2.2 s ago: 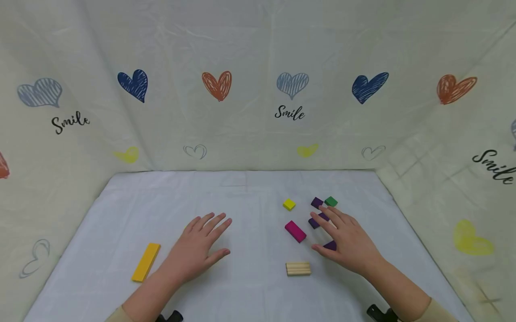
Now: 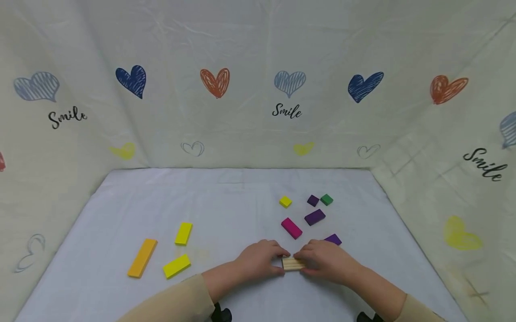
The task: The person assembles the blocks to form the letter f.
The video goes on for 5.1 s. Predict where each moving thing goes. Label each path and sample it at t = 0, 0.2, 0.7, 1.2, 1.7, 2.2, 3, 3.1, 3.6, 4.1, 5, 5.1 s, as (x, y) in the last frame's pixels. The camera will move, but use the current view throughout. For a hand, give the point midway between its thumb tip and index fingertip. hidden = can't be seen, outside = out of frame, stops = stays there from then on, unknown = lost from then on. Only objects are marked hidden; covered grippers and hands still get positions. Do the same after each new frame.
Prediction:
natural wood block: (293, 264) (293, 263) (284, 256) (266, 247) (255, 246) (255, 249) (252, 251) stops
left hand: (294, 266) (293, 266) (286, 259) (267, 248) (257, 245) (257, 244) (254, 246) (255, 248) (256, 253) (257, 254) (209, 229) (201, 227)
right hand: (306, 267) (304, 265) (297, 259) (277, 251) (266, 250) (266, 256) stops

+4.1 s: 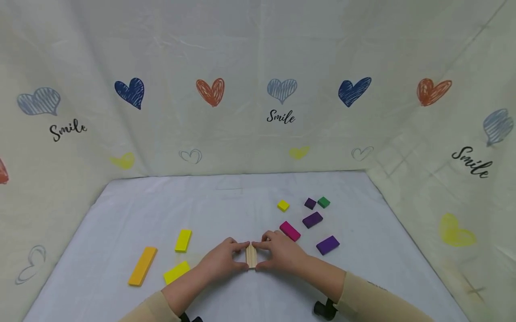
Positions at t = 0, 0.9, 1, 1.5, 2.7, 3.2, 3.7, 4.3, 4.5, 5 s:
yellow rectangular block: (184, 241) (184, 241) (184, 241) (184, 241) (184, 241) (198, 231) (233, 225) (247, 230) (249, 231) (251, 235)
left hand: (256, 257) (208, 234) (199, 233) (192, 238) (193, 239) (204, 227) (240, 220) (254, 226) (255, 228) (257, 232)

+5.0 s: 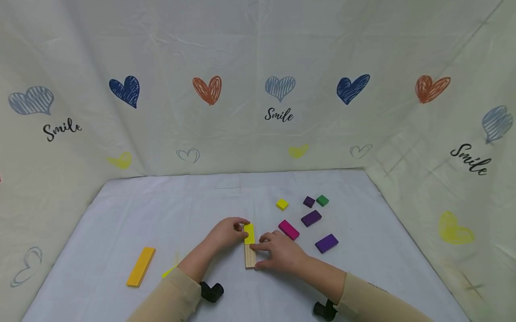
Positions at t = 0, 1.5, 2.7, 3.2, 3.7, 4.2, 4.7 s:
left hand: (255, 232) (254, 238) (182, 234) (156, 248) (154, 256) (160, 255) (158, 251)

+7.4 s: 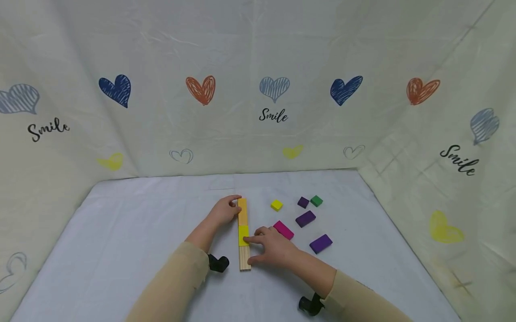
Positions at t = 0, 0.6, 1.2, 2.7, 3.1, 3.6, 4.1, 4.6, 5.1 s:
yellow rectangular block: (169, 276) (169, 276) (169, 276) (169, 276) (169, 276) (168, 274) (168, 274) (178, 253) (201, 225)
left hand: (248, 204) (248, 206) (248, 206) (190, 248) (181, 267) (183, 277) (181, 277) (189, 254) (210, 227)

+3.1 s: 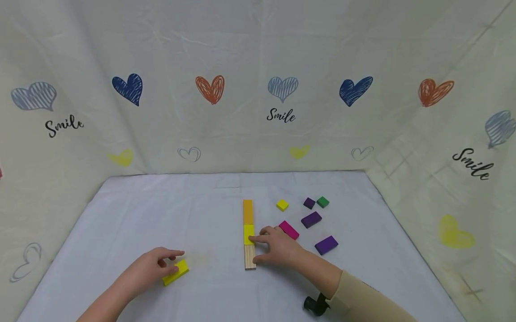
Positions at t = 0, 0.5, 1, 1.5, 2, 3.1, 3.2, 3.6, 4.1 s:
yellow rectangular block: (176, 272) (175, 270) (175, 269) (185, 250) (208, 223) (234, 204) stops
left hand: (188, 263) (189, 273) (187, 273) (195, 251) (216, 224) (241, 205) stops

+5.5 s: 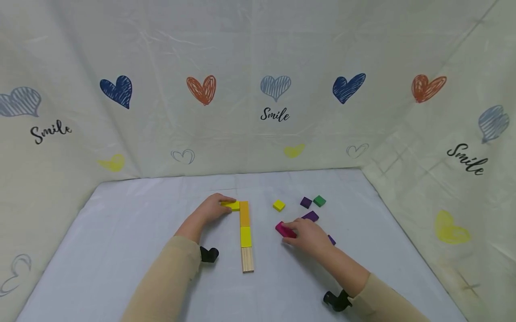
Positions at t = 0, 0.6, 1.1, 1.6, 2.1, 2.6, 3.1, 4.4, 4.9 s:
magenta rectangular block: (285, 231) (284, 228) (275, 213) (263, 202) (259, 202) (258, 205) stops
right hand: (289, 236) (291, 232) (284, 217) (271, 205) (266, 203) (266, 206) (265, 207) (274, 204) (304, 209)

